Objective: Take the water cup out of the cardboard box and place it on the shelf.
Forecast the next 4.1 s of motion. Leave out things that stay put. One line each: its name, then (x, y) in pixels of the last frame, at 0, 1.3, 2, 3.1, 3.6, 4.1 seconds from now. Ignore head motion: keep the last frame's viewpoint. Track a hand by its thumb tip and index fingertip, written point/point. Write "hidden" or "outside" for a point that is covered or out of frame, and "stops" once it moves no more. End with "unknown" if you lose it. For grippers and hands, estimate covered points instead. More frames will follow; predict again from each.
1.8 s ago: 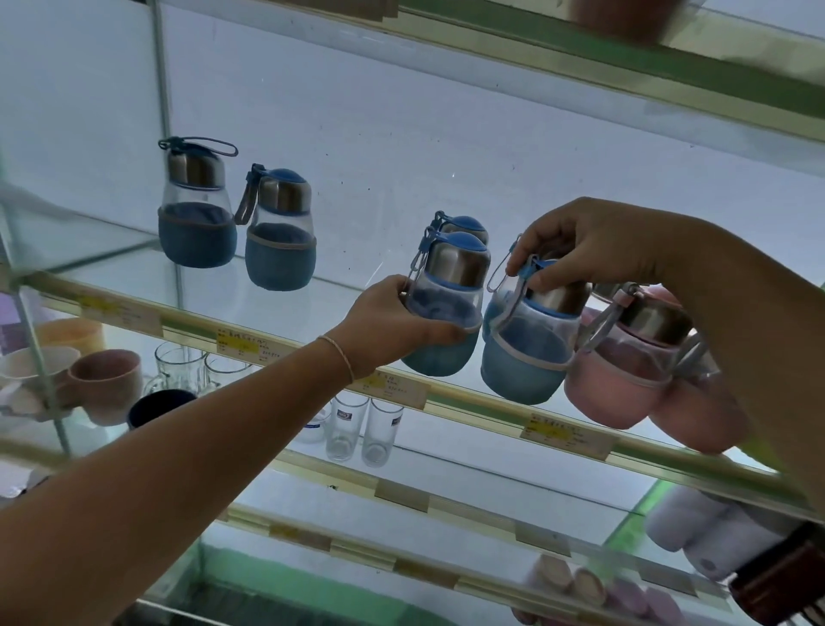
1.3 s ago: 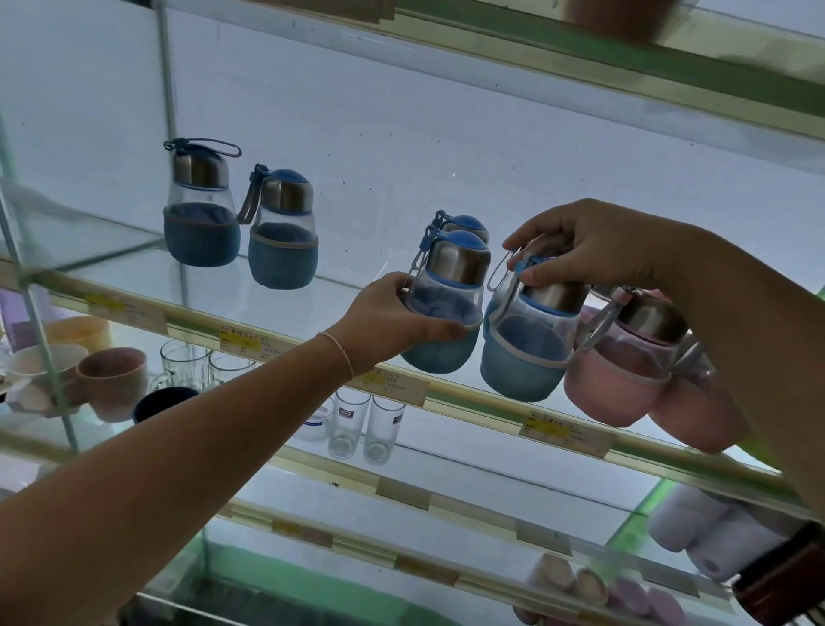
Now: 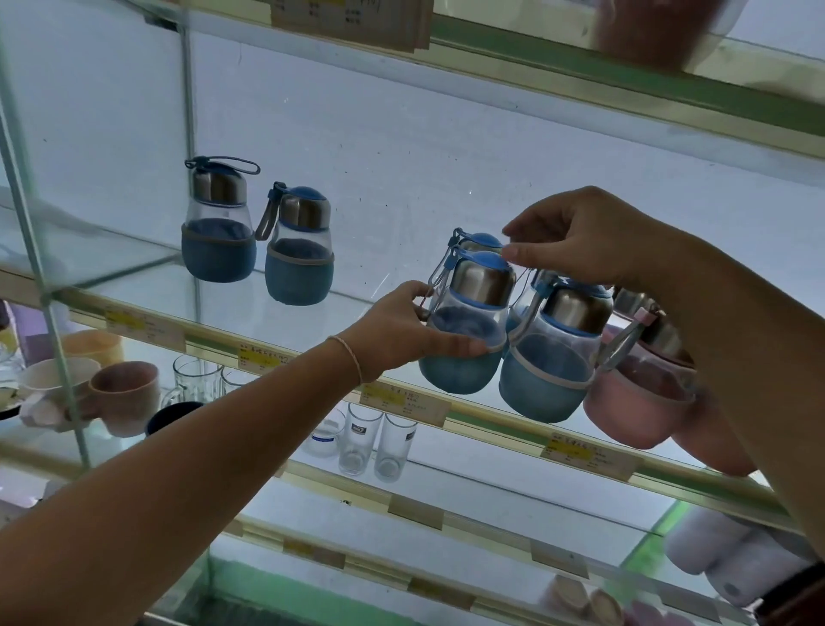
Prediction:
glass bottle with blue sleeve and steel lid: (300, 248) (279, 242) (285, 244) (375, 270) (389, 275) (384, 273)
left hand: (473, 340)/(446, 297) (283, 259)/(251, 241) (300, 269)/(270, 253) (376, 295)/(349, 266) (382, 297)/(351, 259) (382, 302)/(357, 261)
right hand: (504, 251)/(501, 235) (281, 182)/(290, 170) (289, 199)/(270, 182) (369, 228)/(375, 209) (385, 233)/(415, 228) (375, 232)/(403, 224)

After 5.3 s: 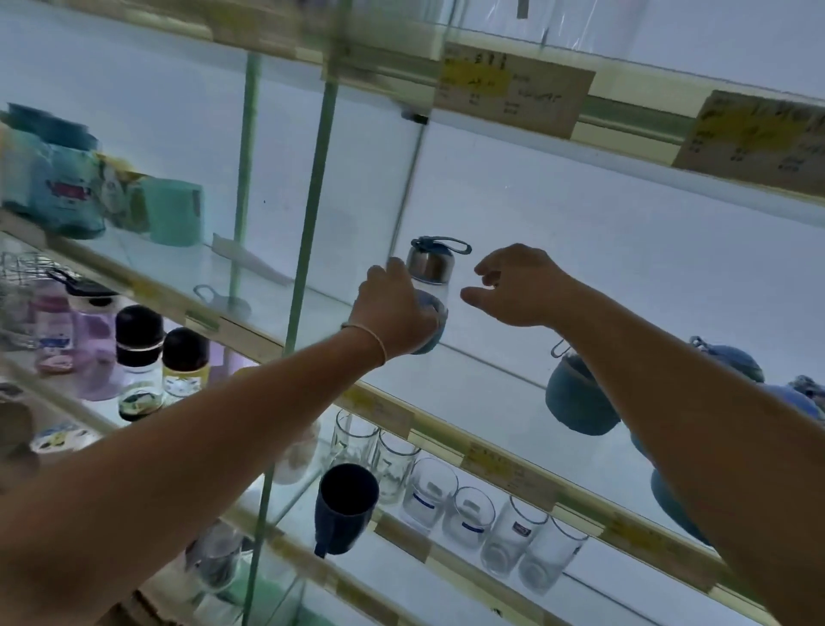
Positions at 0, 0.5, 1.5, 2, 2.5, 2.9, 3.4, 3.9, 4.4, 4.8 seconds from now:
glass bottle with blue sleeve and steel lid: (427, 294) (428, 301) (463, 327) (466, 332) (468, 331) (465, 329) (498, 350) (543, 377) (584, 400) (601, 408)
left hand: (434, 306)/(403, 275) (436, 314)/(397, 280) (460, 344)/(438, 297) (459, 336)/(425, 305) (456, 331)/(403, 268) (470, 354)/(438, 287) (497, 375)/(466, 356) (541, 402)/(519, 383) (603, 430)/(561, 395) (619, 443)/(578, 405)
right hand: (461, 286)/(477, 270) (430, 284)/(442, 276) (456, 295)/(465, 244) (467, 282)/(457, 259) (463, 285)/(479, 250) (460, 288)/(475, 268) (494, 310)/(516, 288) (558, 314)/(568, 310) (608, 337)/(612, 331) (626, 345)/(630, 339)

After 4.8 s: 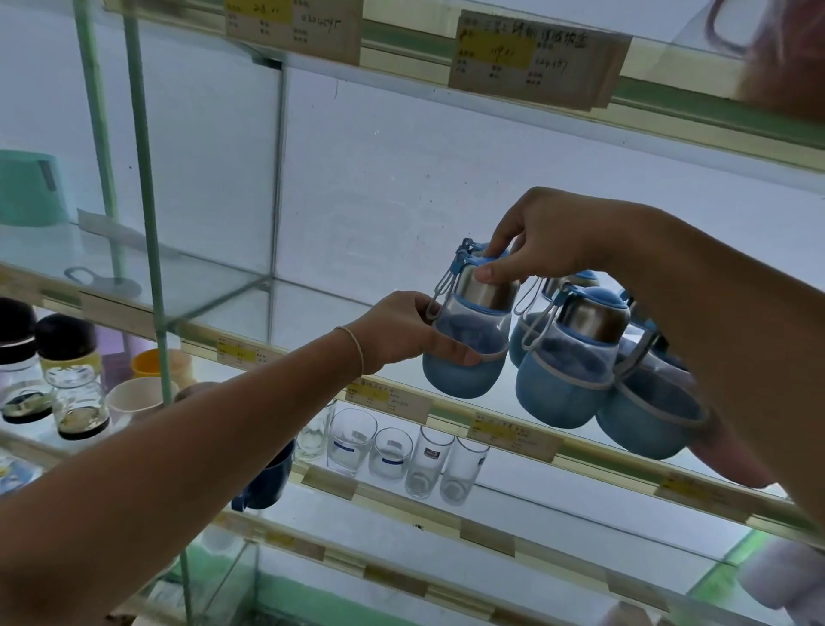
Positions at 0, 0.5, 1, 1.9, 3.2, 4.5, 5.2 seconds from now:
left hand: (476, 355)/(454, 332) (474, 355)/(462, 330) (480, 355)/(466, 332) (446, 322)/(448, 299) (471, 371)/(457, 327) (474, 334)/(455, 299) (452, 337)/(427, 286)
right hand: (473, 267)/(484, 264) (479, 269)/(489, 265) (486, 273)/(493, 268) (480, 259)/(479, 247) (493, 271)/(488, 266) (549, 291)/(542, 266) (523, 346)/(535, 306)

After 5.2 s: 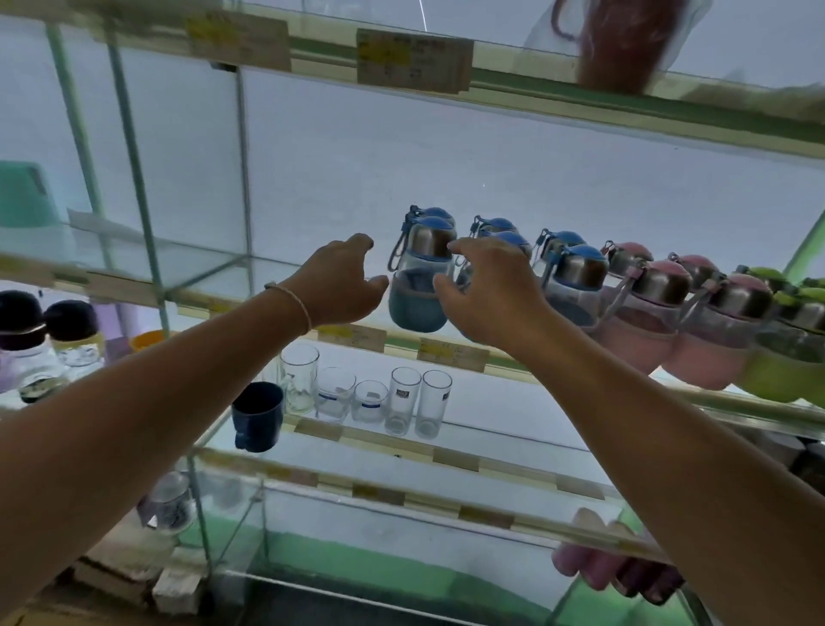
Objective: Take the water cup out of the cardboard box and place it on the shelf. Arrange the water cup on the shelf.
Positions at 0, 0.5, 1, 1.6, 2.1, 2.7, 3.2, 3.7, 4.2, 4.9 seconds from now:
left hand: (388, 275)/(368, 240) (133, 295)/(120, 267) outside outside outside outside outside outside outside outside
right hand: (436, 273)/(449, 246) (173, 301)/(202, 257) outside outside outside outside outside outside outside outside

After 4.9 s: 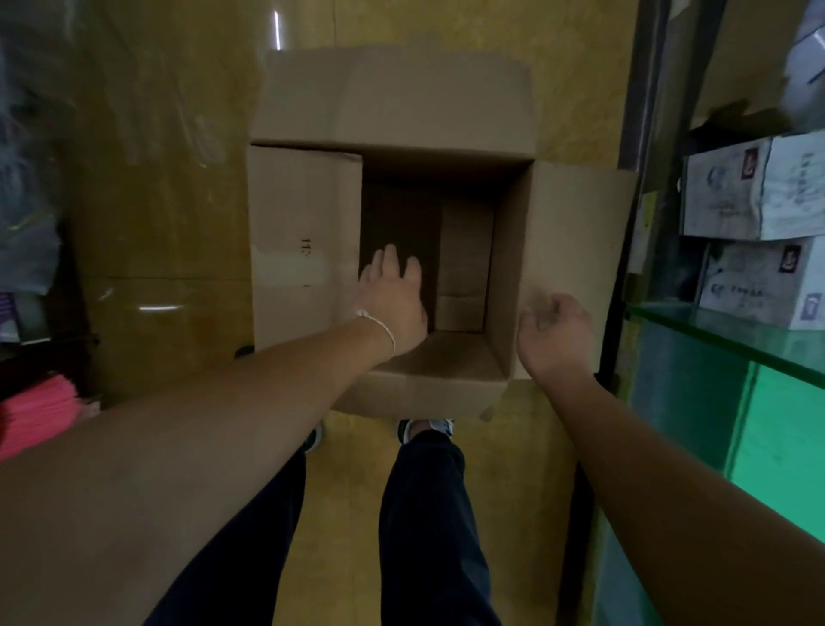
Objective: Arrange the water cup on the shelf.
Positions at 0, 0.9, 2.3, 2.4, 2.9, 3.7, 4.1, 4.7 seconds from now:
brown cardboard box: (406, 258) (404, 261) (384, 256) (384, 256) (391, 267) (372, 277) (380, 260) (393, 231)
left hand: (421, 301)/(412, 249) (486, 327)/(485, 276) (346, 362)/(348, 355) (338, 373)/(339, 360) (301, 389)/(260, 362) (242, 391)/(237, 399) (353, 347)/(372, 373) (388, 269)/(400, 312)
right hand: (527, 307)/(556, 293) (579, 305)/(651, 310) (411, 349)/(434, 321) (423, 361)/(437, 353) (465, 391)/(465, 409) (466, 396)/(479, 413) (441, 348)/(449, 369) (458, 181)/(472, 160)

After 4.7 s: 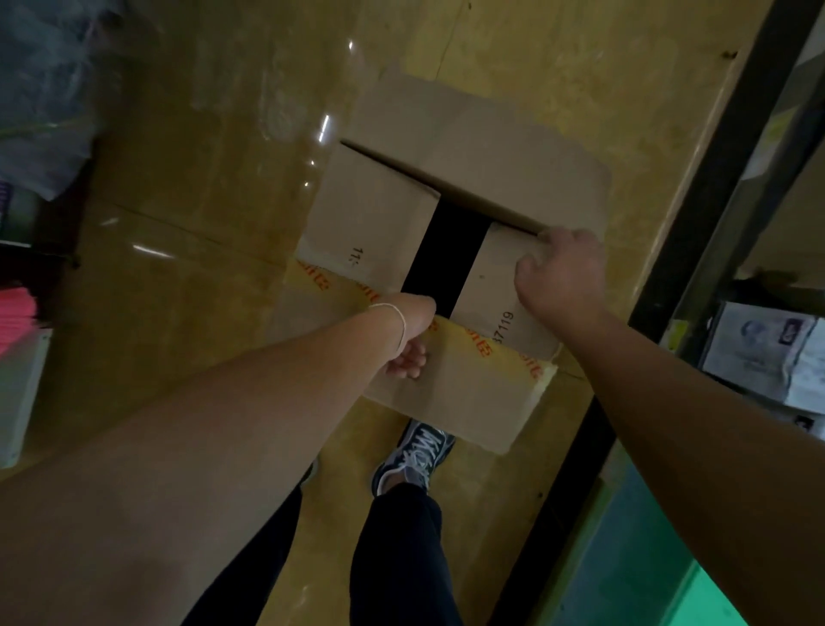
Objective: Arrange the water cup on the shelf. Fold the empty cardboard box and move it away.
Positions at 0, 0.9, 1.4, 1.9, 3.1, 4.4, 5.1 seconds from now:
brown cardboard box: (445, 271) (451, 267) (441, 271) (438, 284) (289, 322) hidden hidden
left hand: (430, 306)/(427, 352) (438, 286)/(440, 321) (441, 303)/(436, 338) (438, 315)/(423, 326) (231, 349)/(159, 393) unknown
right hand: (531, 251)/(546, 236) (566, 209)/(616, 201) (575, 220)/(631, 198) (607, 240)/(633, 217) (298, 211)/(308, 186) unknown

